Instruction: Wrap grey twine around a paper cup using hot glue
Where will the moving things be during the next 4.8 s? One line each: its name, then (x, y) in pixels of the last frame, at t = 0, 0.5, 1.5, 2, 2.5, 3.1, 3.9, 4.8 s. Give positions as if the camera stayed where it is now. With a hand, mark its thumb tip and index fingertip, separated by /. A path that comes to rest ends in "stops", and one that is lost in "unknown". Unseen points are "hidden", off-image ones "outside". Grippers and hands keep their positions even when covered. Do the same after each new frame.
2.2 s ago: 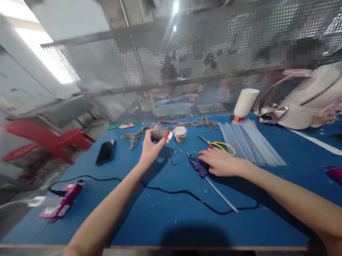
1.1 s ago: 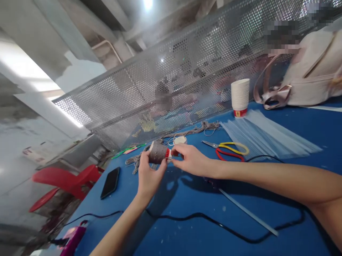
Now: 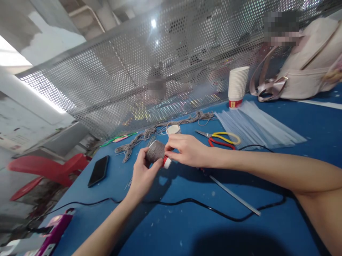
twine-wrapped paper cup: (158, 153) (156, 153) (154, 155) (154, 155) (154, 156) (157, 160) (149, 165) (154, 168)
left hand: (162, 159)/(155, 153) (161, 160)/(152, 159) (160, 161)/(152, 162) (159, 161)/(150, 163) (154, 163)/(147, 165) (147, 166)/(149, 165) (152, 174)/(148, 161) (157, 176)/(151, 170)
right hand: (166, 153)/(168, 155) (166, 156)/(168, 158) (164, 156)/(167, 159) (164, 155)/(167, 157) (164, 154)/(166, 154) (165, 172)/(160, 152) (156, 173)/(152, 156) (218, 162)/(205, 161)

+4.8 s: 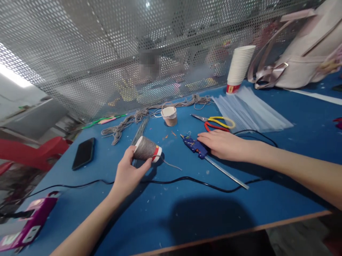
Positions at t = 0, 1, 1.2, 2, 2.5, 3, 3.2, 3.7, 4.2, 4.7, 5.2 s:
twine-wrapped paper cup: (148, 150) (157, 151) (156, 151) (156, 151) (157, 152) (157, 153) (158, 153) (159, 152) (158, 153) (158, 155) (158, 156)
blue hot glue gun: (197, 146) (193, 159) (192, 160) (193, 162) (192, 165) (196, 162) (195, 163) (194, 168) (195, 168) (198, 157) (199, 163)
left hand: (150, 158)/(144, 152) (159, 160)/(154, 157) (159, 160)/(154, 156) (160, 161)/(155, 156) (160, 161)/(156, 156) (160, 164)/(157, 158) (161, 164)/(157, 158) (160, 163)/(156, 159) (160, 163)/(156, 159) (159, 167)/(155, 162) (158, 169)/(157, 164)
right hand: (211, 145)/(198, 144) (195, 169)/(194, 169) (195, 170)/(196, 170) (195, 172)/(198, 171) (196, 173)/(199, 172) (198, 172)/(204, 171) (199, 171)/(204, 171) (198, 176)/(200, 175) (198, 173)/(202, 173) (202, 168)/(209, 169) (204, 170)/(211, 171)

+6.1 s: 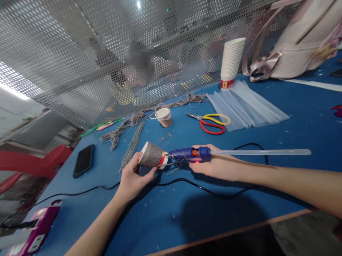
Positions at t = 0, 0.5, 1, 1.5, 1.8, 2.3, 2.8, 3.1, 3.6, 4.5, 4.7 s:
twine-wrapped paper cup: (153, 156) (154, 156) (155, 158) (154, 158) (155, 159) (155, 161) (146, 155) (142, 154) (140, 155) (149, 161) (149, 161)
blue hot glue gun: (189, 154) (189, 156) (189, 154) (190, 159) (191, 154) (192, 154) (192, 151) (192, 146) (204, 142) stops
left hand: (154, 167)/(150, 162) (156, 168)/(152, 163) (156, 169)/(152, 164) (156, 171)/(152, 166) (156, 172)/(152, 166) (155, 173)/(152, 167) (148, 166)/(144, 161) (143, 165)/(140, 158) (144, 167)/(136, 166) (155, 169)/(148, 164) (154, 170)/(148, 164)
right hand: (190, 166)/(195, 165) (189, 167)/(195, 168) (190, 166)/(198, 168) (191, 168)/(199, 170) (191, 166)/(200, 168) (192, 166)/(203, 167) (200, 153)/(195, 150) (204, 144)/(197, 144) (153, 171)/(153, 155) (161, 160)/(163, 163) (162, 161)/(163, 164)

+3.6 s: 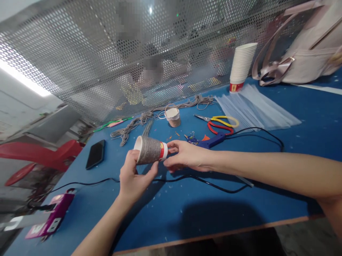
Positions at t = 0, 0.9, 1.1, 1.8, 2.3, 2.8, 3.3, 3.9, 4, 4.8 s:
twine-wrapped paper cup: (151, 150) (159, 157) (159, 156) (157, 158) (157, 158) (157, 158) (156, 159) (157, 157) (159, 151) (152, 151)
left hand: (154, 162)/(147, 160) (164, 164)/(157, 159) (163, 165)/(157, 159) (163, 165)/(154, 164) (162, 165)/(153, 165) (161, 166)/(152, 166) (160, 167)/(150, 166) (158, 169)/(150, 163) (157, 165)/(147, 152) (157, 162)/(143, 153)
right hand: (162, 166)/(162, 152) (170, 156)/(171, 159) (171, 157)/(172, 160) (170, 159)/(172, 162) (170, 159)/(173, 162) (170, 157)/(173, 160) (171, 157)/(172, 160) (165, 175)/(161, 151) (167, 168)/(164, 144) (168, 164)/(169, 159)

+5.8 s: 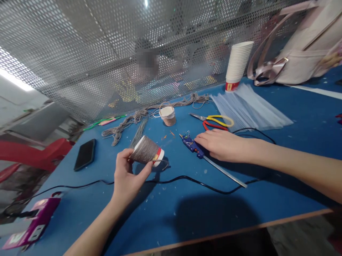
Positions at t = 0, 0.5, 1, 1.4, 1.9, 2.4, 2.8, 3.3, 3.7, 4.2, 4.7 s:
blue hot glue gun: (194, 146) (196, 149) (188, 163) (187, 166) (189, 166) (188, 171) (190, 167) (192, 167) (195, 161) (196, 162) (198, 156)
left hand: (149, 162)/(136, 154) (151, 160)/(138, 153) (156, 162)/(142, 153) (156, 162)/(143, 154) (156, 163)/(142, 154) (156, 164)/(143, 155) (156, 165)/(143, 155) (155, 166)/(139, 158) stops
right hand: (210, 147)/(199, 147) (199, 161)/(195, 158) (188, 175)/(197, 175) (187, 176)/(195, 177) (188, 176)/(195, 176) (189, 179)/(194, 178) (189, 176)/(199, 177) (190, 176)/(202, 177) (192, 172)/(204, 175) (192, 174)/(204, 176) (193, 169)/(209, 171)

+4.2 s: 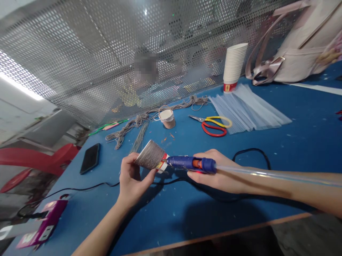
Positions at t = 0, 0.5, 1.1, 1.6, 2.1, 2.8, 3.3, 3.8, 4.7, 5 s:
blue hot glue gun: (191, 164) (193, 157) (194, 157) (193, 160) (206, 151) stops
left hand: (155, 169)/(140, 162) (155, 170)/(138, 162) (154, 171)/(138, 161) (149, 167)/(133, 158) (150, 169)/(133, 162) (154, 168)/(140, 160) (156, 169)/(146, 161) (157, 170)/(145, 163) (154, 171)/(141, 164) (153, 170)/(140, 164)
right hand: (190, 175)/(201, 177) (191, 170)/(205, 172) (190, 169)/(208, 172) (201, 162)/(197, 160) (187, 164)/(175, 156) (163, 167)/(164, 169) (165, 163)/(168, 164) (164, 165)/(168, 166) (165, 163)/(167, 166) (165, 162)/(167, 165)

